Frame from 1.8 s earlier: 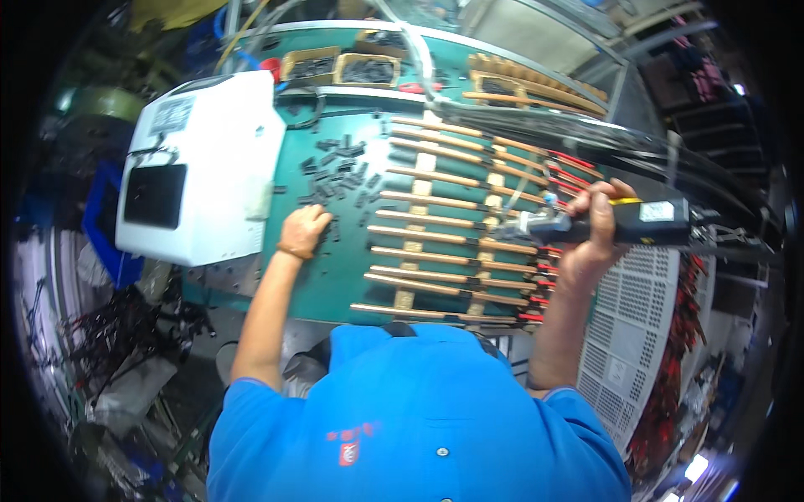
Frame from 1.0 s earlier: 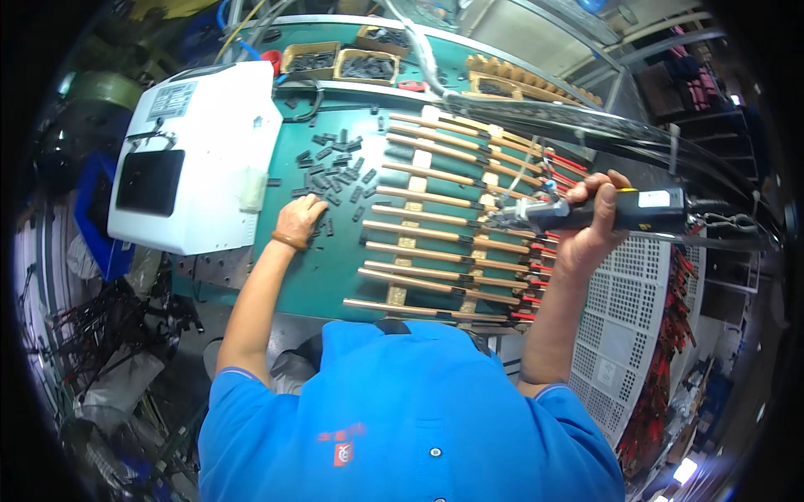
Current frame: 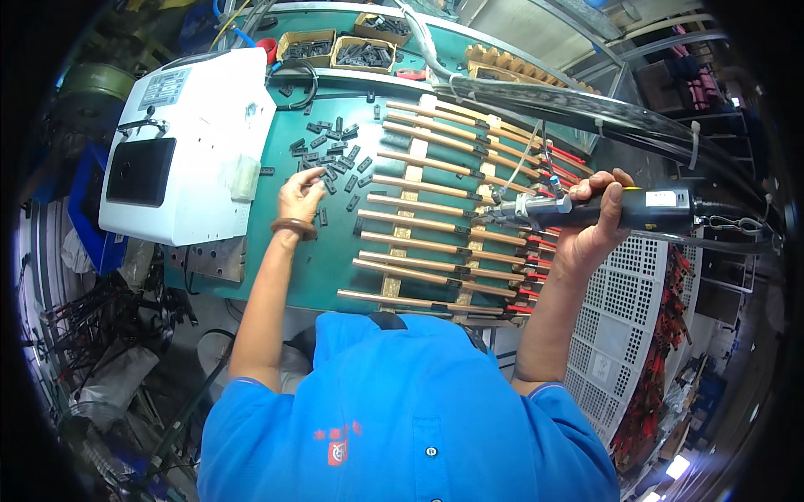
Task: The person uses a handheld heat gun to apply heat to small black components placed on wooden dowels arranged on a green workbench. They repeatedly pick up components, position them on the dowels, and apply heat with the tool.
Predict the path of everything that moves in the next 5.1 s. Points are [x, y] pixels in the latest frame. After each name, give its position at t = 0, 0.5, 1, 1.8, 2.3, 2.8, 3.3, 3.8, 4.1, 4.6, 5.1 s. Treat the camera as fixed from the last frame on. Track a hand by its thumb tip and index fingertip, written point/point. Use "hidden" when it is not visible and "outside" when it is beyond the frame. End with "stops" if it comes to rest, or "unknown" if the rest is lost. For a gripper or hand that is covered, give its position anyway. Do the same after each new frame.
black corded power tool with metal tip: [609, 210] [603, 217] [608, 216] [583, 213] [590, 129] [576, 134] [571, 127] [562, 126] [568, 126] [554, 119] [564, 131]
tiny black screw: [324, 173] [453, 226] [469, 220] hidden hidden hidden hidden hidden hidden hidden hidden
left hand: [326, 185]/[329, 179] [446, 227]/[449, 216] [459, 229]/[466, 220] [460, 224]/[472, 203] [472, 159]/[472, 141] [470, 157]/[469, 143] [466, 162]/[469, 147] [468, 163]/[468, 149] [445, 152]/[442, 144] [438, 149]/[442, 143] [434, 151]/[439, 146]
right hand: [613, 186]/[618, 171] [602, 197]/[608, 177] [598, 196]/[606, 177] [597, 194]/[605, 176] [564, 108]/[578, 103] [552, 111]/[567, 105] [545, 108]/[563, 102] [537, 107]/[557, 103] [538, 105]/[557, 102] [528, 107]/[538, 102] [530, 111]/[543, 109]

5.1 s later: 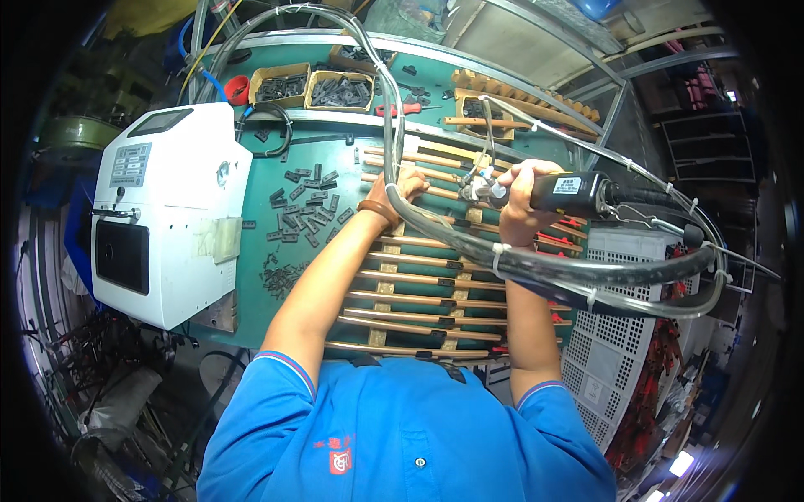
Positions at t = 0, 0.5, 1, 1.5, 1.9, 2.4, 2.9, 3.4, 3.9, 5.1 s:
black corded power tool with metal tip: [553, 192] [552, 170] [555, 177] [566, 167] [599, 211] [625, 157] [591, 158] [576, 157] [568, 160] [550, 152]
left hand: [418, 192]/[423, 187] [418, 187]/[421, 184] [419, 186]/[424, 184] [423, 187]/[425, 185] [420, 185]/[424, 183] [452, 183]/[455, 170] [451, 184]/[454, 178] [446, 187]/[451, 179] [448, 185]/[452, 178] [441, 182]/[444, 176]
right hand: [517, 167]/[531, 166] [520, 153]/[532, 144] [522, 151]/[526, 153] [531, 148]/[542, 141] [614, 179]/[627, 169] [596, 144]/[609, 127] [564, 140]/[577, 129] [547, 138]/[561, 129] [536, 140]/[554, 132] [539, 142]/[543, 135]

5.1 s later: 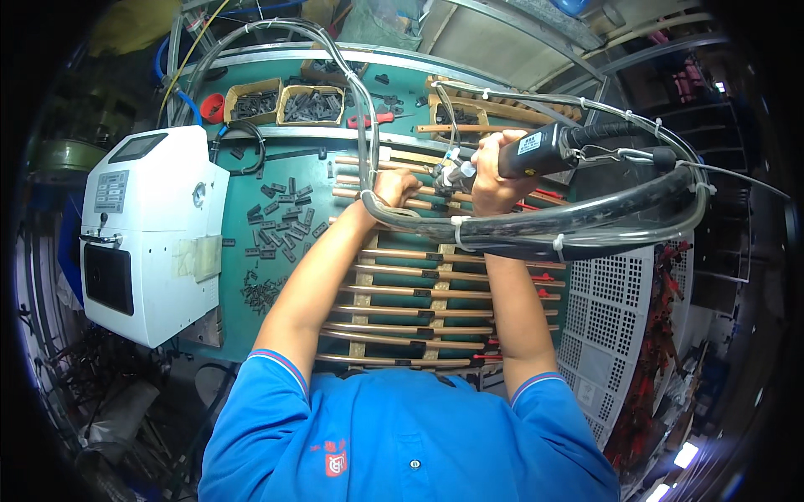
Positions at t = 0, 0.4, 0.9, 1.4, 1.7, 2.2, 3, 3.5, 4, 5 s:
black corded power tool with metal tip: [523, 156] [528, 141] [525, 143] [576, 131] [581, 114] [541, 130] [535, 129] [534, 133] [526, 131] [509, 170]
left hand: [417, 191]/[419, 185] [416, 192]/[417, 184] [416, 193]/[418, 186] [415, 189]/[415, 183] [425, 178]/[425, 165] [429, 177]/[429, 166] [427, 176]/[427, 164] [431, 177]/[428, 165] [425, 175]/[422, 166] [422, 175]/[412, 169]
right hand: [510, 146]/[515, 138] [492, 128]/[509, 112] [491, 131]/[502, 125] [540, 116]/[555, 108] [547, 101]/[560, 90] [509, 111]/[526, 103] [507, 115]/[521, 105] [517, 119]/[522, 110] [495, 118]/[513, 110] [481, 154]/[494, 144]

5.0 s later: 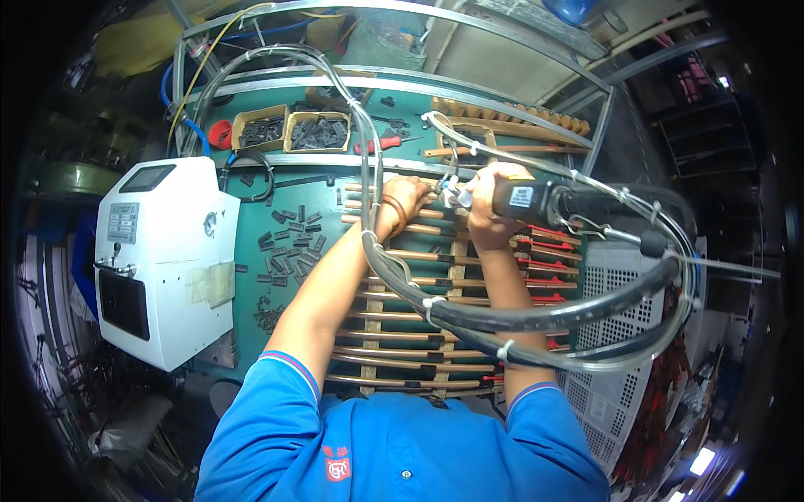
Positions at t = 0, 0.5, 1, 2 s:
black corded power tool with metal tip: [515, 198] [521, 167] [516, 186] [538, 154]
right hand: [487, 183]/[500, 172] [488, 165]/[505, 150] [488, 177]/[499, 168] [527, 167]/[532, 125]

